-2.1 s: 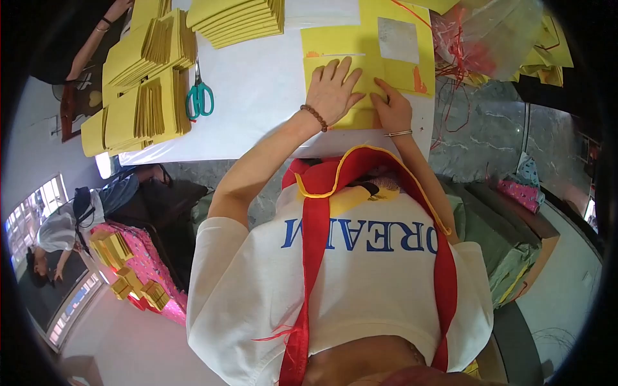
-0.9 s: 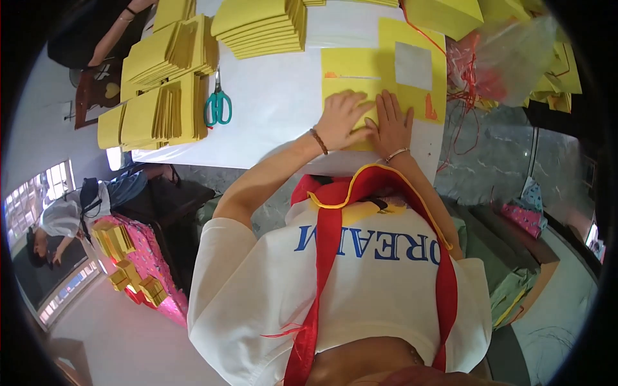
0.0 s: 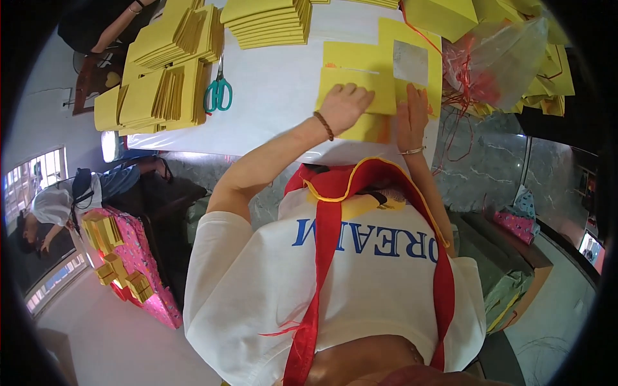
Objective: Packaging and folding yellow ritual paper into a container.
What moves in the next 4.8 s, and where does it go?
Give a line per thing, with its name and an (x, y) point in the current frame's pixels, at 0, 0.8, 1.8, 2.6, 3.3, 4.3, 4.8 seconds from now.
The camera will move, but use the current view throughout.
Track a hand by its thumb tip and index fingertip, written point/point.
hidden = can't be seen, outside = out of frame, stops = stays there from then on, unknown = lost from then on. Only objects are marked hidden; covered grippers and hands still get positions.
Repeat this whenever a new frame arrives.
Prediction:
folded yellow ritual paper: (356, 92) (265, 80) stops
yellow ritual paper with orange strips: (357, 60) (354, 92) (363, 91) (368, 105) (359, 97) stops
left hand: (359, 107)/(370, 93) (275, 99)/(277, 79) (339, 124)/(333, 97) (333, 133)/(343, 123) (335, 111)/(332, 105) (370, 119)/(374, 94) (369, 127)/(373, 97)
right hand: (400, 103)/(406, 86) (392, 123)/(395, 110) (385, 113)/(396, 95) (392, 141)/(391, 124) (382, 120)/(389, 99) (380, 115)/(387, 95) (364, 138)/(379, 111)

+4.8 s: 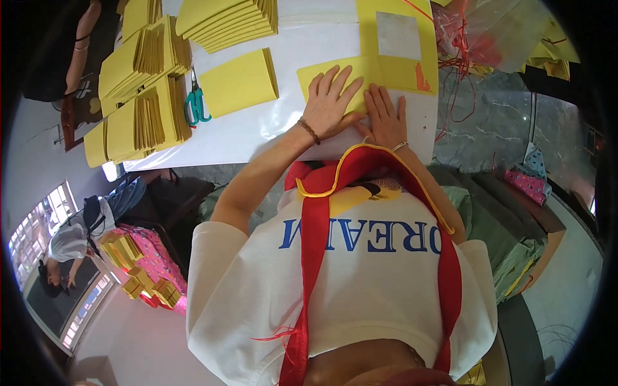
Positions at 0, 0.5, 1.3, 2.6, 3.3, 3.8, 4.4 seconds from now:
yellow ritual paper with orange strips: (340, 88) (332, 93) (224, 95) (232, 84) (229, 77) (226, 73) (233, 70)
left hand: (359, 111)/(359, 79) (357, 99)/(361, 79) (244, 97)/(248, 76) (228, 94)/(207, 83) (232, 81)/(217, 73) (222, 91)/(208, 79) (258, 79)/(249, 60)
right hand: (357, 123)/(368, 92) (378, 104)/(376, 79) (286, 107)/(283, 85) (276, 106)/(274, 94) (282, 92)/(276, 85) (284, 88)/(277, 83) (291, 88)/(286, 75)

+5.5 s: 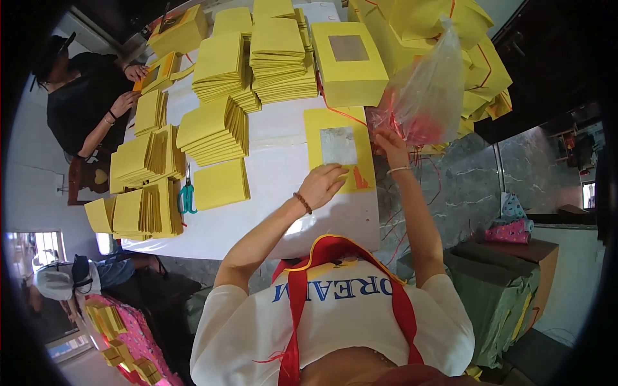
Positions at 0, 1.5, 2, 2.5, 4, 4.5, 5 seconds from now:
bunch of yellow silver-foil sheets: (349, 48) (349, 50) (349, 50) (349, 51) (357, 65) hidden hidden
left hand: (342, 182)/(345, 171) (340, 63)/(335, 67) (337, 71)/(331, 75) (337, 72)/(336, 73) (341, 75)/(338, 77) (314, 127)/(306, 111) (321, 129)/(325, 125)
right hand: (377, 135)/(376, 129) (379, 99)/(375, 101) (382, 98)/(373, 100) (382, 97)/(374, 99) (382, 103)/(378, 100) (370, 162)/(373, 150) (369, 163)/(377, 144)

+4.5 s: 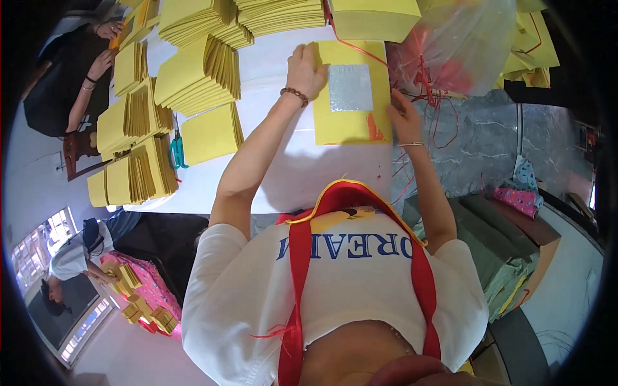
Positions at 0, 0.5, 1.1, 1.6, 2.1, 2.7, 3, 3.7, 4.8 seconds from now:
thin stack of yellow silver-foil sheets: (351, 89) (352, 96) (329, 113) (312, 114) (312, 115) (309, 116) stops
left hand: (321, 61)/(311, 42) (330, 66)/(335, 61) (296, 76)/(279, 62) (347, 113)/(322, 84) (325, 108)/(322, 83) (349, 122)/(326, 83) (338, 115)/(324, 87) (322, 109)/(321, 95) (338, 114)/(324, 92)
right hand: (387, 106)/(392, 92) (387, 108)/(398, 87) (364, 104)/(352, 97) (356, 94)/(330, 87) (353, 95)/(333, 90) (349, 98)/(330, 90) (349, 98)/(329, 91) (340, 107)/(332, 96) (342, 98)/(325, 90)

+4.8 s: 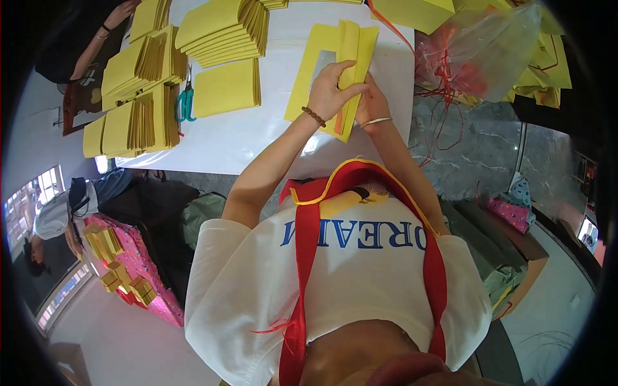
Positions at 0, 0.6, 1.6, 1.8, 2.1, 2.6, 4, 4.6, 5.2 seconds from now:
left hand: (364, 86)/(352, 64) (352, 82)/(347, 76) (350, 77)/(343, 63) (340, 78)/(341, 57) (346, 85)/(354, 68) (355, 90)/(361, 74) outside outside outside
right hand: (368, 73)/(352, 64) (374, 72)/(355, 65) (385, 71)/(353, 60) (383, 72)/(354, 64) (374, 71)/(348, 67) (422, 41)/(416, 32) outside (421, 0)/outside outside

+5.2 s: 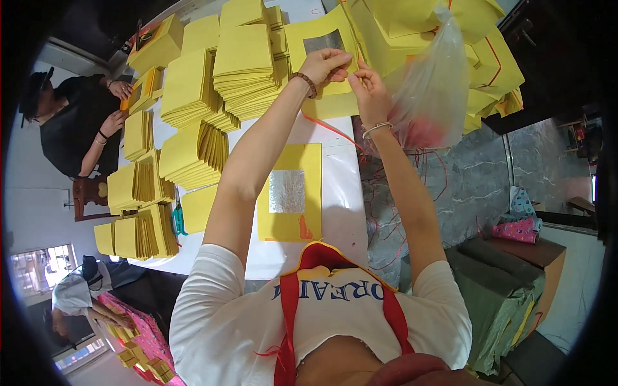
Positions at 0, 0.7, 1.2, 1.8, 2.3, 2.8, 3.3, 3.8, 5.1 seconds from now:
left hand: (349, 54)/(348, 57) (351, 59)/(347, 55) (338, 63)/(339, 45) (355, 56)/(342, 53) (346, 59)/(340, 55) (339, 60)/(340, 54) (353, 57)/(341, 53) (348, 59)/(341, 56) (354, 57)/(343, 55)
right hand: (351, 77)/(354, 74) (359, 77)/(362, 73) (367, 76)/(364, 68) (355, 80)/(356, 70) stops

